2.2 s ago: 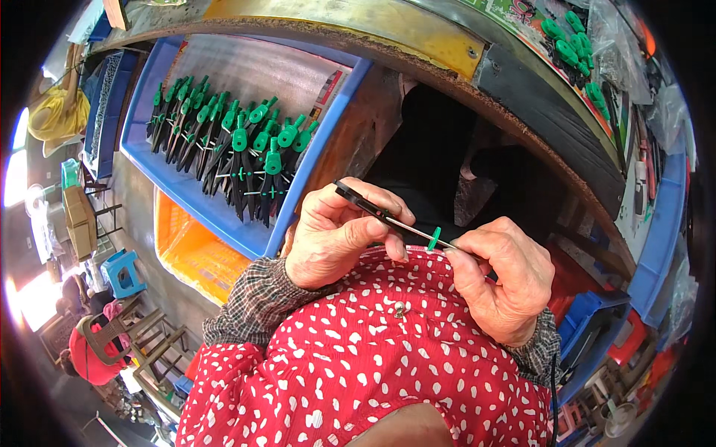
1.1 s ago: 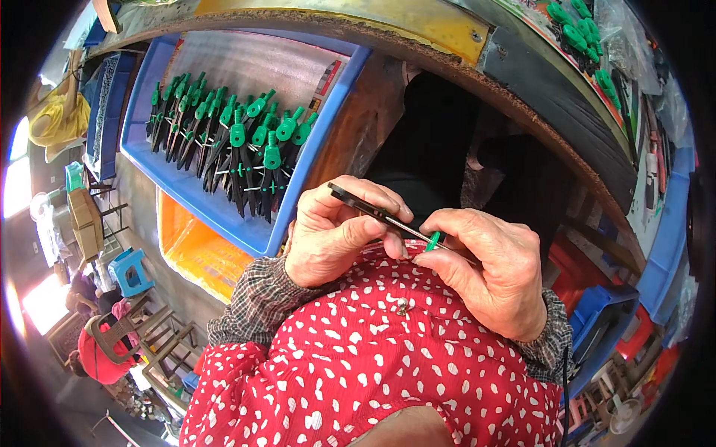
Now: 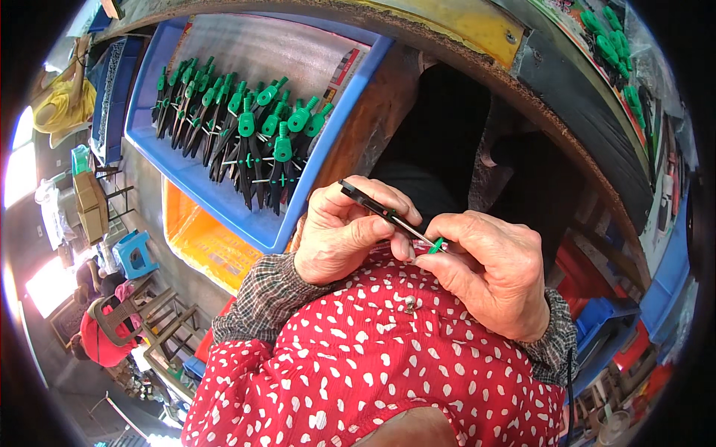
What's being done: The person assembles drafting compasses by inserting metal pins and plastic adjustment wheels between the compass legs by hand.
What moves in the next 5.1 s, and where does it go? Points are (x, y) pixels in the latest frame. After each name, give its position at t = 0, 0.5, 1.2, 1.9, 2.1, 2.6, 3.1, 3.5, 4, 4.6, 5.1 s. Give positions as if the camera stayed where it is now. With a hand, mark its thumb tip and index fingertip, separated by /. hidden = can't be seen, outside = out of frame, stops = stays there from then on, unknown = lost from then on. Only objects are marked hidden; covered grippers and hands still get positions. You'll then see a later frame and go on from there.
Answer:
black compass leg: (371, 206) (392, 210) (418, 214) (413, 215) (412, 212) (408, 207) (410, 206) (413, 207) (423, 206) (486, 235) (503, 227)
metal pin with green wheel: (436, 246) (444, 238) (455, 245) (452, 244) (451, 241) (446, 238) (447, 235) (448, 237) (454, 237) (495, 245) (508, 236)
left hand: (380, 230)/(393, 206) (393, 224)/(401, 207) (405, 233)/(408, 218) (407, 238)/(403, 228) (405, 236)/(401, 227) (406, 232)/(400, 223) (407, 232)/(403, 223) (408, 233)/(405, 223) (417, 231)/(414, 218) (469, 251)/(470, 232) (489, 240)/(488, 221)
right hand: (422, 259)/(431, 235) (435, 256)/(442, 239) (454, 249)/(457, 230) (439, 265)/(456, 233) (436, 260)/(453, 233) (436, 259)/(451, 221) (434, 251)/(448, 216) (436, 259)/(454, 231) (446, 251)/(458, 224) (483, 259)/(502, 224) (508, 236)/(508, 229)

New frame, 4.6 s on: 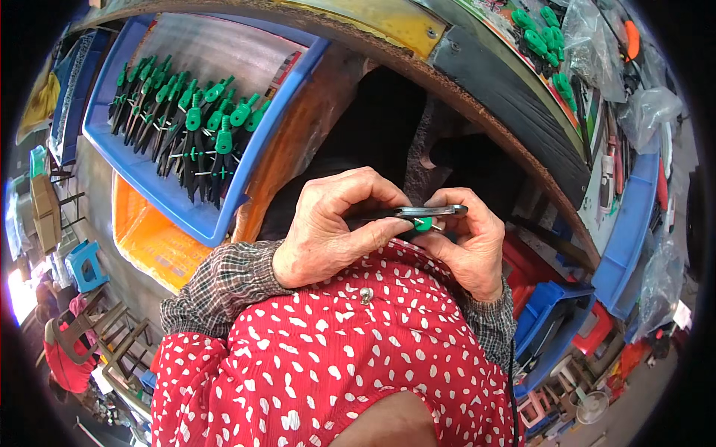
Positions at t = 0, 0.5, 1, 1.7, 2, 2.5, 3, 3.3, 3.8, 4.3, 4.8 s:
black compass leg: (412, 212) (428, 205) (422, 198) (411, 193) stops
metal pin with green wheel: (423, 223) (437, 216) (428, 203) (424, 197) (423, 194) (423, 193) (426, 192) (425, 195) (423, 193) (428, 193) (426, 198)
left hand: (396, 228)/(396, 210) (416, 219)/(413, 200) (411, 210)/(403, 192) (408, 204)/(396, 187) (403, 202)/(391, 186) (402, 202)/(391, 186) (403, 202)/(392, 186) (408, 210)/(399, 189) (405, 208)/(396, 188) (408, 208)/(401, 188) (414, 211)/(424, 177)
right hand: (413, 239)/(429, 204) (438, 218)/(438, 212) (429, 211)/(430, 202) (426, 206)/(429, 201) (428, 206)/(427, 200) (430, 203)/(426, 199) (434, 202)/(429, 199) (433, 206)/(427, 201) (429, 201)/(425, 198) (439, 202)/(431, 201) (434, 206)/(435, 201)

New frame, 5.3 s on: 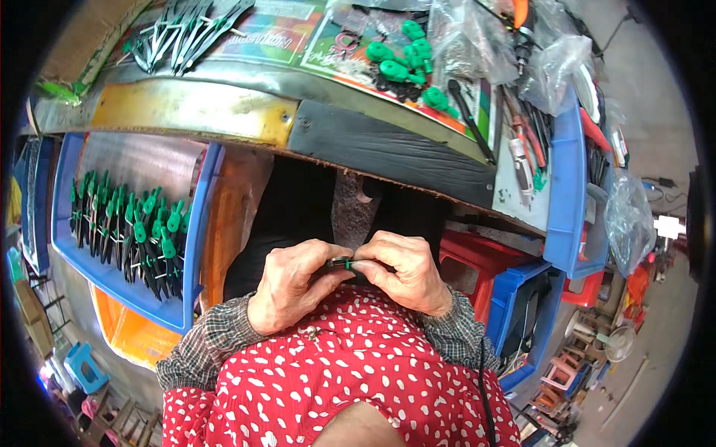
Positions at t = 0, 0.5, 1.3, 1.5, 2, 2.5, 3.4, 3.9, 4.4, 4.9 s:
black compass leg: (339, 261) (324, 259) (316, 250) (310, 246) (323, 244) (374, 251) (387, 252) (386, 257) (377, 247) (386, 241)
metal pin with green wheel: (348, 265) (347, 263) (339, 255) (338, 252) (357, 255) (403, 266) (410, 260) (407, 263) (399, 260) (407, 255)
black compass leg: (470, 118) (468, 112) (504, 150) (525, 178) (521, 220) (481, 254) (467, 256) (457, 260) stops
left hand: (343, 277)/(347, 255) (343, 273)/(342, 255) (338, 264)/(335, 246) (336, 262)/(334, 244) (359, 267)/(355, 247) (398, 281)/(401, 258) (405, 273)/(405, 250) (401, 275)/(403, 253) (394, 273)/(394, 254) (402, 268)/(401, 250)
right hand: (362, 266)/(360, 260) (482, 146)/(488, 136) (506, 128)/(499, 110) (535, 168)/(520, 137) (506, 226)/(507, 205) (461, 272)/(462, 247) (442, 273)/(448, 248) (433, 272)/(440, 249) stops

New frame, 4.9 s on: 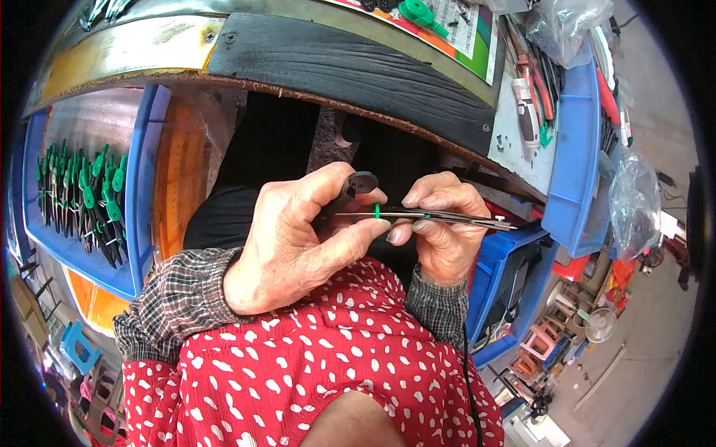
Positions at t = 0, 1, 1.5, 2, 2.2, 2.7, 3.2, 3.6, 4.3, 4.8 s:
black compass leg: (349, 191) (338, 190) (333, 194) (326, 188) (322, 188) (322, 186) (339, 211) (332, 204) (334, 215) (311, 200)
metal pin with green wheel: (377, 211) (370, 210) (366, 214) (362, 211) (357, 211) (354, 208) (350, 219) (348, 217) (348, 225) (336, 213)
black compass leg: (445, 217) (435, 225) (429, 232) (415, 235) (409, 236) (409, 222) (406, 202) (405, 200) (388, 211) (384, 222)
left hand: (369, 228)/(369, 205) (371, 227)/(367, 210) (365, 232)/(361, 211) (358, 222)/(358, 208) (356, 218)/(356, 209) (354, 222)/(351, 203) (344, 230)/(350, 207) (345, 232)/(345, 207) (340, 237)/(347, 213) (334, 224)/(332, 199)
right hand: (414, 230)/(428, 202) (398, 227)/(418, 202) (389, 229)/(413, 208) (393, 220)/(408, 210) (388, 221)/(404, 210) (389, 216)/(400, 201) (383, 225)/(389, 207) (389, 224)/(387, 203) (388, 219)/(404, 170) (387, 214)/(377, 188)

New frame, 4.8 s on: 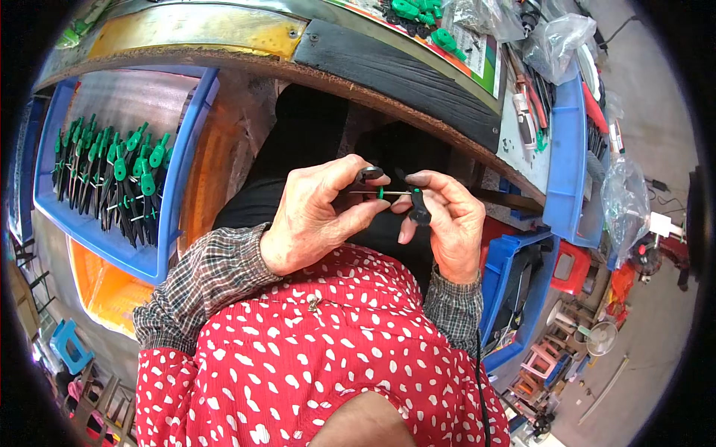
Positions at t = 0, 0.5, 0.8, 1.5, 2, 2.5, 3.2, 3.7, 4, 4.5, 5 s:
black compass leg: (360, 181) (353, 167) (357, 175) (358, 190) (348, 186) (339, 182) (334, 177) (332, 173) (333, 173) (341, 168) (348, 163)
metal pin with green wheel: (381, 193) (381, 182) (381, 194) (385, 178) (382, 178) (378, 176) (373, 178) (370, 179) (369, 180) (376, 177) (382, 174)
black compass leg: (418, 205) (418, 174) (415, 173) (408, 156) (402, 149) (394, 148) (390, 151) (387, 151) (385, 154) (369, 155) (355, 165)
left hand: (379, 203)/(380, 180) (380, 195)/(381, 175) (377, 186)/(385, 184) (382, 178)/(390, 132) (385, 184)/(392, 112) (380, 171)/(381, 109) (375, 157)/(382, 120) (376, 156)/(383, 120) (380, 152)/(381, 128) (387, 156)/(375, 142) (392, 163)/(366, 155)
right hand: (422, 196)/(412, 177) (411, 191)/(411, 175) (413, 190)/(412, 181) (364, 218)/(415, 146) (353, 226)/(418, 136) (355, 220)/(403, 143) (348, 217)/(396, 148) (344, 220)/(390, 151) (343, 221)/(388, 154) (338, 219)/(376, 161) (343, 215)/(367, 172)

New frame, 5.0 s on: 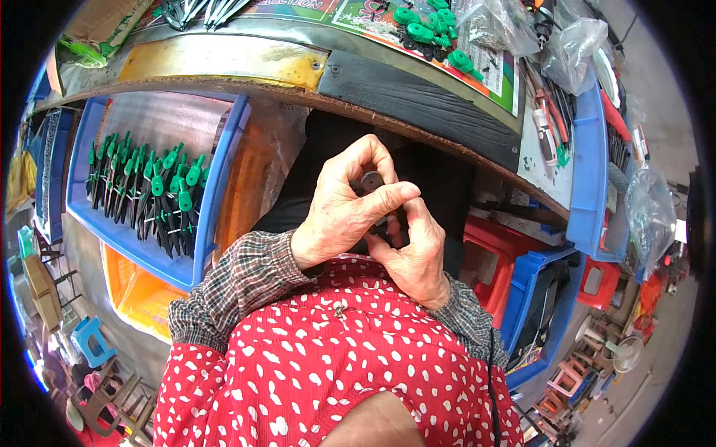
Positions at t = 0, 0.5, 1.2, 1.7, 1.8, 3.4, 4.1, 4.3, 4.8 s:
black compass leg: (370, 189) (378, 184) (368, 211) (366, 218) (368, 219) (357, 222) stops
metal pin with green wheel: (404, 197) (410, 194) (384, 205) (381, 207) (383, 207) (376, 204) (372, 206) stops
black compass leg: (378, 189) (404, 194) (394, 197) (392, 195) (394, 196) (384, 206) (382, 203) stops
left hand: (411, 188)/(387, 181) (395, 204)/(388, 157) (378, 194)/(386, 176) (377, 192)/(385, 175) (376, 193)/(386, 174) (375, 177)/(385, 177) stops
right hand: (368, 235)/(390, 195) (385, 221)/(400, 194) (397, 212)/(393, 212) (393, 213)/(386, 220) (395, 212)/(386, 220) (376, 207)/(377, 198) (367, 214)/(375, 212) (370, 212)/(377, 207) (365, 219)/(375, 212)

